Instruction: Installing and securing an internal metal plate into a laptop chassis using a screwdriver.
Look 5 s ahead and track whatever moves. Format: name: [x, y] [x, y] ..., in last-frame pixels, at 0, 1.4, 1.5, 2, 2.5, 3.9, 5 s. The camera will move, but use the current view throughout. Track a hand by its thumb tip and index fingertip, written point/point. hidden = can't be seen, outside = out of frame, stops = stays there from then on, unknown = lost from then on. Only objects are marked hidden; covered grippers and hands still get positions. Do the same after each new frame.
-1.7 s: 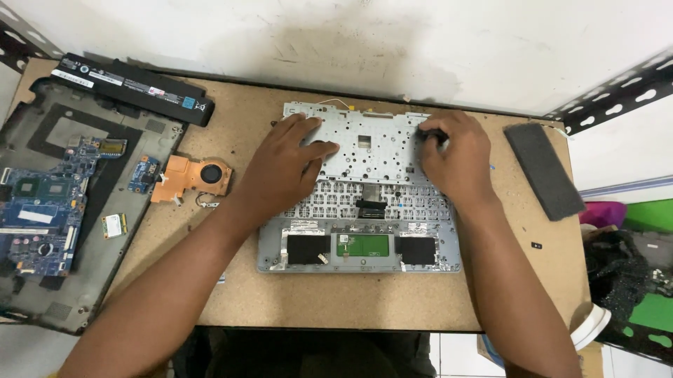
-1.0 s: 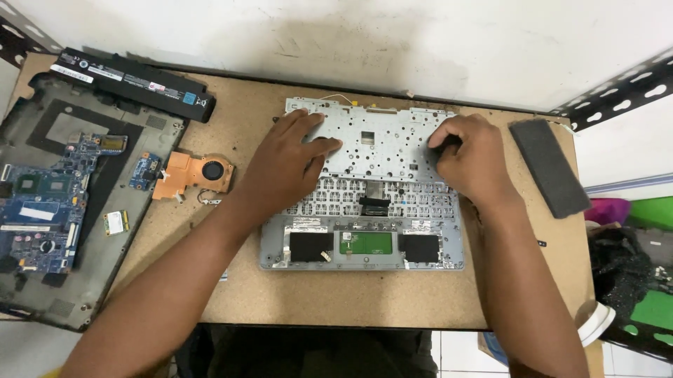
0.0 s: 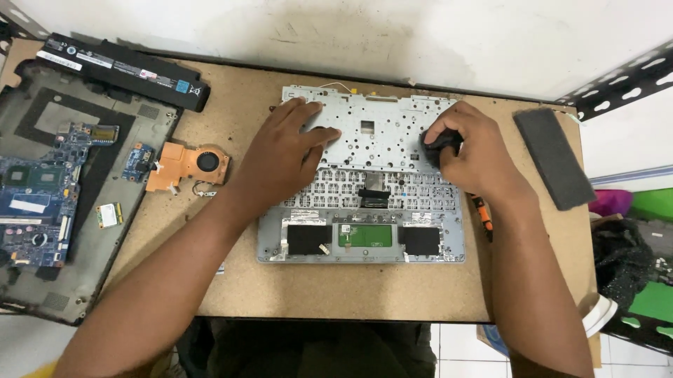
small black cloth: [440, 144] [425, 152] [433, 149] [427, 149] [418, 144] [395, 153] [412, 135]
right hand: [450, 147]/[428, 143] [426, 157]/[412, 150] [433, 154]/[418, 147] [437, 147]/[417, 142] [413, 147]/[406, 137] [393, 157]/[382, 141] [409, 146]/[404, 127]

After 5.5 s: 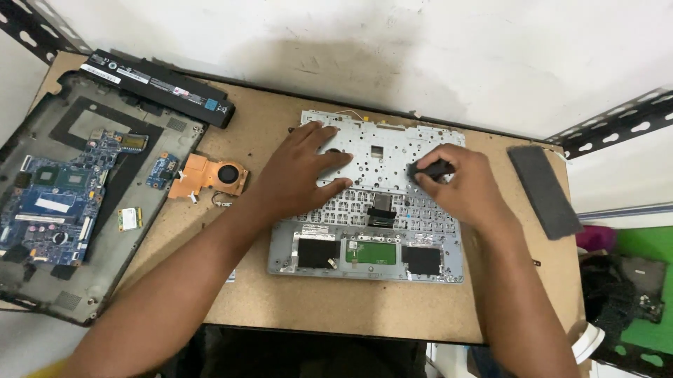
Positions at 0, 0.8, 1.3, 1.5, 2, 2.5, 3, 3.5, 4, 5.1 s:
small black cloth: [429, 170] [450, 179] [459, 177] [461, 181] [459, 169] [455, 157] [458, 154] [443, 156] [440, 156] [355, 128]
left hand: [345, 181]/[348, 161] [346, 182]/[348, 161] [346, 181]/[348, 161] [347, 181]/[349, 161] [346, 182]/[348, 163] [347, 183]/[348, 161] [351, 182]/[324, 106] [350, 190]/[323, 103] [343, 192]/[322, 104] [346, 197]/[320, 107]
right hand: [423, 179]/[418, 169] [439, 187]/[437, 181] [449, 191]/[447, 184] [446, 193]/[447, 190] [448, 176]/[446, 167] [446, 165]/[450, 141] [449, 154]/[456, 135] [434, 161]/[440, 145] [434, 158]/[436, 146] [347, 131]/[345, 122]

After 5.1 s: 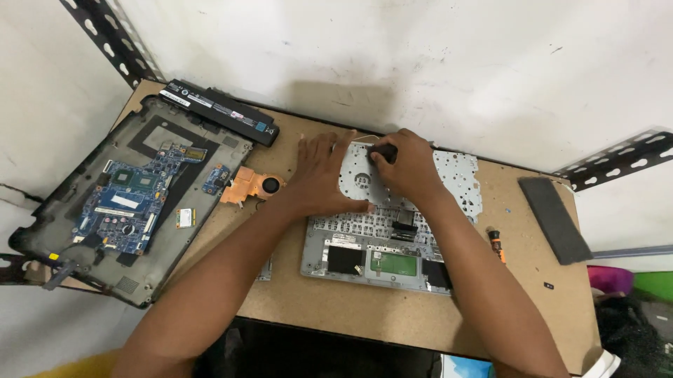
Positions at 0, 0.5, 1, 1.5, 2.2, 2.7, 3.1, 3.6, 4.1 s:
small black cloth: [383, 152] [371, 153] [476, 176] [456, 175] [445, 173] [449, 184] [455, 184] [456, 180] [471, 189]
left hand: [374, 209]/[356, 132] [370, 208]/[354, 132] [374, 209]/[356, 136] [403, 173]/[396, 142] [445, 176]/[446, 172] [452, 187]/[450, 186] [453, 189]/[457, 181] [450, 187]/[458, 185] [467, 198]/[469, 191]
right hand: [375, 154]/[374, 147] [366, 154]/[365, 147] [469, 176]/[469, 171] [451, 184]/[467, 154] [475, 182]/[483, 162] [486, 188]/[484, 182] [492, 189]/[484, 184] [488, 192]/[482, 187] [490, 196]/[483, 192]

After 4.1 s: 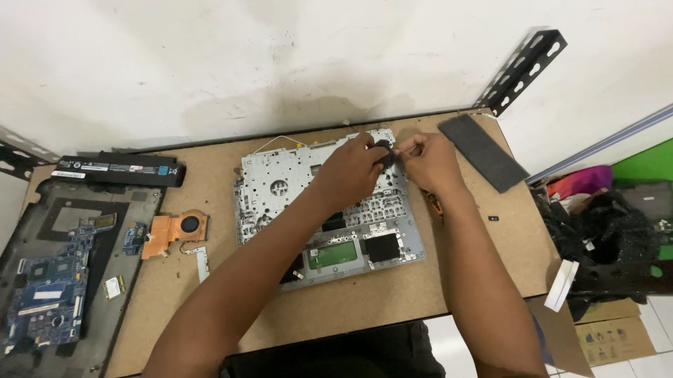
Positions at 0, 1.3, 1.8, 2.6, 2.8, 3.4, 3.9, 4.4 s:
small black cloth: [383, 153] [387, 147] [398, 164] [378, 141] [394, 160] [382, 146] [375, 142] [315, 153]
left hand: [380, 164]/[384, 156] [382, 157]/[379, 161] [390, 166]/[391, 168] [375, 151]/[370, 156] [390, 167]/[389, 169] [380, 157]/[376, 158] [373, 155]/[371, 153] [318, 167]/[315, 163]

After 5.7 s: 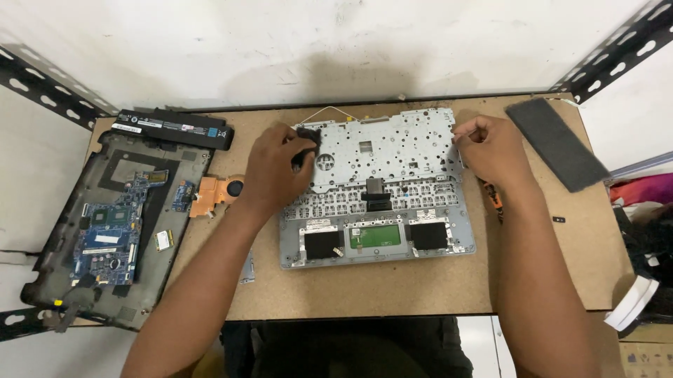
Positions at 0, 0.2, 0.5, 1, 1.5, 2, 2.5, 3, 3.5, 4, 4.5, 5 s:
left hand: [311, 155]/[314, 150] [319, 160]/[323, 156] [311, 157]/[313, 145] [311, 157]/[311, 144] [303, 150]/[304, 139] [298, 146]/[300, 138] [297, 144]/[297, 138] [297, 144]/[297, 139] [299, 147]/[299, 142] [301, 148]/[301, 142] [301, 147]/[301, 141] [298, 147]/[296, 139]

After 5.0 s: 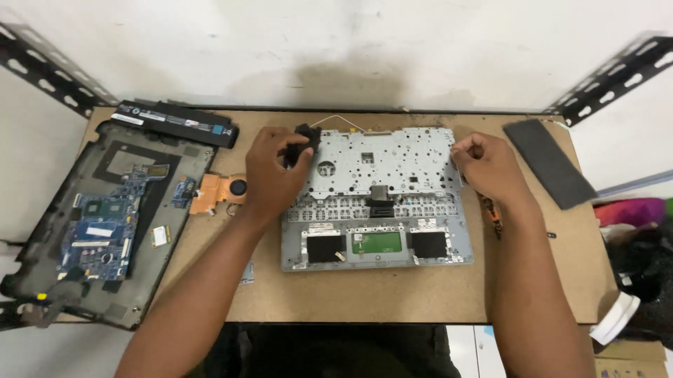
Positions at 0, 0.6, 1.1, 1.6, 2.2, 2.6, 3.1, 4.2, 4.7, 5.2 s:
perforated silver metal plate: [374, 164] [371, 163] [371, 165] [370, 166] [370, 169] [370, 172] [371, 171] [372, 180] stops
small black cloth: [304, 142] [297, 136] [292, 128] [292, 127] [292, 128] [292, 130] [289, 127] [300, 136] stops
left hand: [307, 148]/[306, 140] [300, 145]/[301, 136] [291, 133]/[290, 127] [289, 131]/[289, 126] [289, 131]/[289, 127] [287, 131]/[287, 126] [287, 130]/[284, 123] [299, 141]/[295, 133] stops
right hand: [457, 154]/[451, 152] [454, 151]/[452, 156] [454, 153]/[453, 158] [453, 155]/[452, 161] [453, 157]/[452, 166] [454, 160]/[451, 168] [453, 161]/[450, 166] [450, 168]/[452, 172] stops

